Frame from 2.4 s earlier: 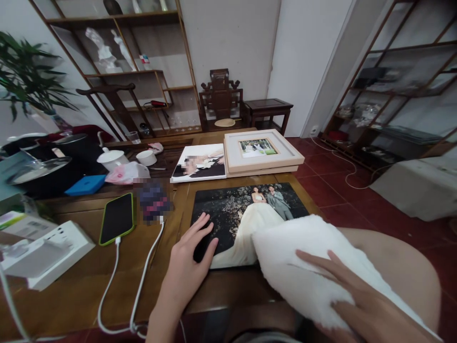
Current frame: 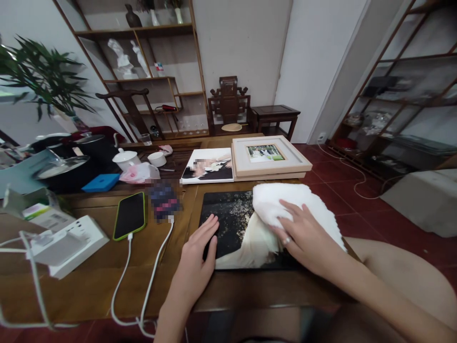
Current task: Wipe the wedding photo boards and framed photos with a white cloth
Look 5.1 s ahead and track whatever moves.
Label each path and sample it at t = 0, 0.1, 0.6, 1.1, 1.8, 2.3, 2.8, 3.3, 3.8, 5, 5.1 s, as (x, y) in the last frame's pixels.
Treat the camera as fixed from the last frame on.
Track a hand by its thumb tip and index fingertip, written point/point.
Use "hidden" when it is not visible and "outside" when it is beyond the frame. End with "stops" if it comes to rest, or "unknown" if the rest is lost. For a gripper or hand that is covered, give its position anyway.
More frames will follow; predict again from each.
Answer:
white cloth: (296, 212) (284, 203) (240, 214) (285, 252) (256, 218) (240, 259) outside (323, 244) (344, 204) (308, 217) (310, 214)
dark wedding photo board with white back and stand: (264, 228) (264, 228) (264, 228) (264, 228) (264, 228) (261, 253) (353, 177) (269, 217) (260, 244) (258, 231) (259, 231)
left hand: (217, 238)/(221, 223) (216, 238)/(222, 223) (194, 237)/(191, 207) (216, 236)/(219, 219) (192, 227)/(200, 209) (44, 288)/(130, 223) (210, 235)/(205, 217) (222, 235)/(215, 223) (206, 232)/(204, 223) (218, 244)/(208, 222) (218, 243)/(212, 219)
right hand: (274, 228)/(274, 232) (262, 217)/(262, 220) (222, 246)/(218, 243) (289, 301)/(286, 307) (236, 251)/(235, 247) (228, 307)/(216, 271) (370, 202)/(396, 177) (330, 197)/(325, 193) (343, 239)/(353, 260) (319, 248)/(306, 253) (324, 239)/(317, 249)

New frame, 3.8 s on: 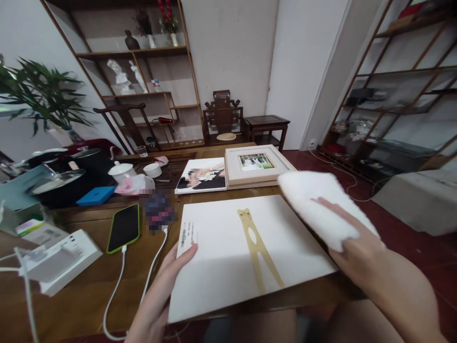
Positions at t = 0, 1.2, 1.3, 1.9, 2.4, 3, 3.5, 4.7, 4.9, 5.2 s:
white cloth: (325, 208) (295, 222) (296, 218) (279, 206) (308, 254) (283, 218) (285, 223) (258, 203) (260, 215) (273, 268)
dark wedding photo board with white back and stand: (250, 250) (249, 238) stops
left hand: (198, 240)/(197, 231) (210, 251)/(201, 230) (211, 251)/(206, 228) (207, 251)/(204, 226) unknown
right hand: (326, 241)/(335, 261) (306, 251)/(294, 257) (310, 242)/(304, 252) (281, 230)/(267, 232) (330, 303)/(300, 301) (282, 245)/(270, 247) (289, 253)/(279, 255) (245, 223)/(238, 220) (249, 242)/(241, 239) (261, 305)/(244, 293)

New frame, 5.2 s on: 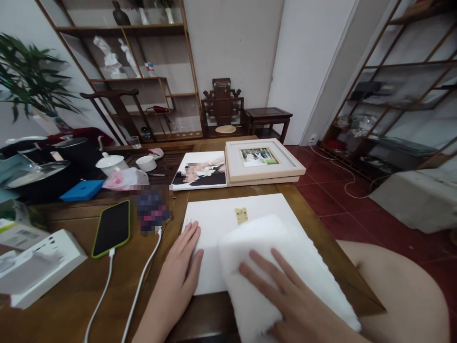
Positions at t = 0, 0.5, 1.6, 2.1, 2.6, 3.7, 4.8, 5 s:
white cloth: (278, 276) (259, 203) (244, 208) (253, 267) (233, 210) (214, 203) (291, 224) (279, 202)
left hand: (201, 252)/(202, 227) (201, 252)/(201, 227) (198, 250)/(202, 227) (196, 251)/(203, 226) (190, 246)/(191, 222) (201, 250)/(205, 233) stops
right hand: (266, 319)/(247, 304) (243, 228)/(238, 225) (234, 241)/(224, 234) (240, 322)/(226, 302) (222, 240)/(212, 235) (203, 221)/(199, 221) (302, 260)/(287, 260) (280, 231)/(272, 233)

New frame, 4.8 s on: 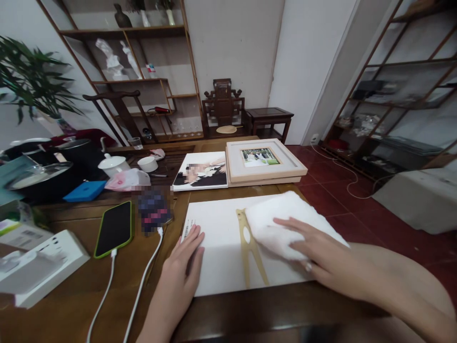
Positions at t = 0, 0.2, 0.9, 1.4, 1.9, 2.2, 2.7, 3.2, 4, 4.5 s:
white cloth: (293, 225) (280, 203) (305, 247) (280, 201) (278, 204) (277, 205) (276, 264) (263, 210) (263, 246) (250, 218)
right hand: (304, 261)/(289, 261) (281, 232)/(273, 234) (325, 287)/(301, 277) (278, 226)/(272, 228) unknown

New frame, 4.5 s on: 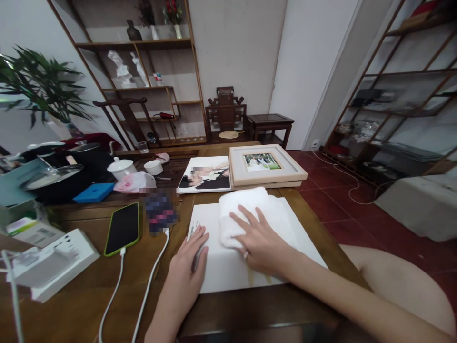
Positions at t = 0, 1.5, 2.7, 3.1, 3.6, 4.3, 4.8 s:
white cloth: (253, 219) (260, 277) (250, 239) (224, 207) (279, 202) (287, 216) (287, 213)
right hand: (239, 250)/(233, 243) (245, 323)/(228, 305) (242, 284)/(232, 273) (204, 228)/(204, 226) (269, 217)/(265, 217) (283, 250)/(283, 253) (289, 239)/(276, 240)

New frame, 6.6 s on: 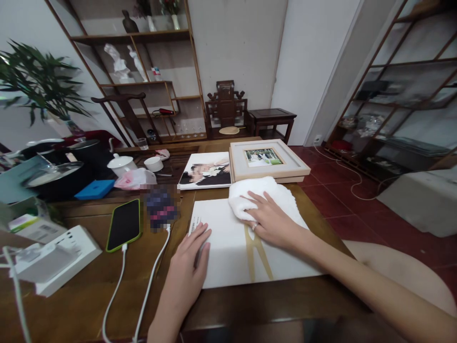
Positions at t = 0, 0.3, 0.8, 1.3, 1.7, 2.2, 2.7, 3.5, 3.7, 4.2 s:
white cloth: (263, 201) (269, 247) (253, 215) (258, 255) (252, 229) (228, 242) (245, 232) (258, 200) (284, 203) (312, 258)
left hand: (209, 246)/(213, 233) (209, 246)/(213, 233) (209, 245)/(213, 232) (208, 247)/(213, 232) (209, 246)/(213, 232) (187, 245)/(193, 220) (207, 245)/(207, 226) (207, 245)/(210, 231) stops
right hand: (250, 222)/(241, 217) (251, 292)/(249, 284) (246, 248)/(235, 240) (232, 299)/(230, 284) (244, 269)/(235, 259) (209, 270)/(206, 265) (239, 273)/(228, 261) (246, 216)/(237, 211) (275, 220)/(264, 215) (328, 306)/(306, 307)

